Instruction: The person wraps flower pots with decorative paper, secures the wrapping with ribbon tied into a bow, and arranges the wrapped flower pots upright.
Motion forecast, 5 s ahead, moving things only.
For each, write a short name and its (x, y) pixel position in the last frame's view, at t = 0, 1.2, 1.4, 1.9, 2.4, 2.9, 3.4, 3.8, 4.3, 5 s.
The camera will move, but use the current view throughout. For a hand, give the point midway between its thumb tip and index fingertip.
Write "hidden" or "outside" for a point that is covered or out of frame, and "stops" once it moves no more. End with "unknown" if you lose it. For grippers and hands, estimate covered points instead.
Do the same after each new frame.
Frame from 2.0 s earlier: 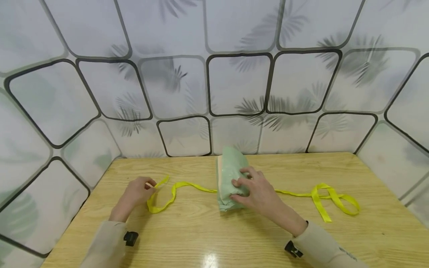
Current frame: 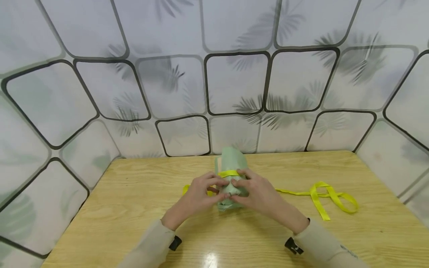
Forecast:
yellow ribbon: (229, 173) (230, 173) (231, 173) (233, 171) (235, 169) (236, 167) (237, 166) (239, 163) (249, 166) (250, 168)
right hand: (229, 191) (243, 178) (244, 177) (255, 171) (270, 167) (281, 165) (289, 163) (298, 162) (309, 162) (316, 164)

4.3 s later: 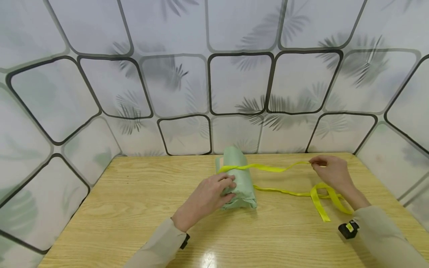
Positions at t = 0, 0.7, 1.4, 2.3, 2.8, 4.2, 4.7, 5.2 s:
yellow ribbon: (251, 166) (252, 169) (254, 173) (257, 176) (257, 177) (265, 180) (266, 176) (264, 176)
right hand: (311, 163) (317, 165) (320, 170) (310, 196) (302, 189) (294, 147) (318, 142) (341, 131)

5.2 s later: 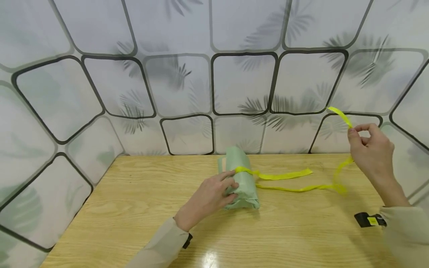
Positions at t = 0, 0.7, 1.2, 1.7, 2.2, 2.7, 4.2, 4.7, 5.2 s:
yellow ribbon: (267, 177) (257, 174) (239, 167) (236, 166) (236, 167) (235, 168) (231, 170) stops
left hand: (236, 192) (236, 194) (236, 193) (235, 188) (225, 170) (218, 171) (180, 177) (165, 177) (154, 177)
right hand: (346, 132) (249, 155) (240, 164) (239, 189) stops

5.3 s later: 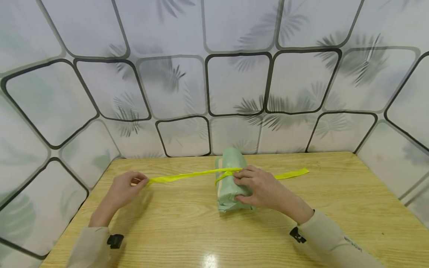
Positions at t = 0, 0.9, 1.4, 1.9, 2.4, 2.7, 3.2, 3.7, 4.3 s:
yellow ribbon: (227, 171) (229, 171) (229, 170) (228, 172) (228, 172) (228, 172) (228, 172) (227, 172) (238, 170)
left hand: (150, 180) (221, 166) (213, 169) (200, 175) (190, 175) (182, 176) (174, 178) (177, 181) (234, 173)

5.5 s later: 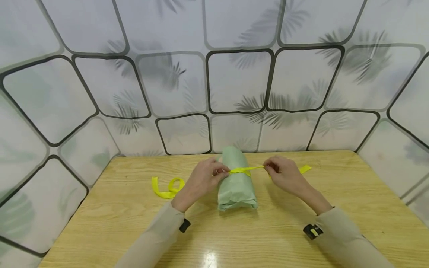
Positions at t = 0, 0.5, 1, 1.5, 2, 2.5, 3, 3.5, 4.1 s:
right hand: (264, 167) (269, 169) (244, 171) (242, 178) (238, 174) (239, 173) (237, 169) (241, 173) (241, 170)

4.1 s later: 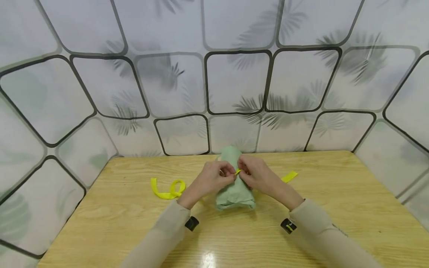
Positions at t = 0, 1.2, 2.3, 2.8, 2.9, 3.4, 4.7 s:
left hand: (234, 175) (222, 179) (221, 181) (217, 184) stops
right hand: (240, 170) (250, 172) (253, 166) (257, 168) (258, 170) (263, 171) (276, 162)

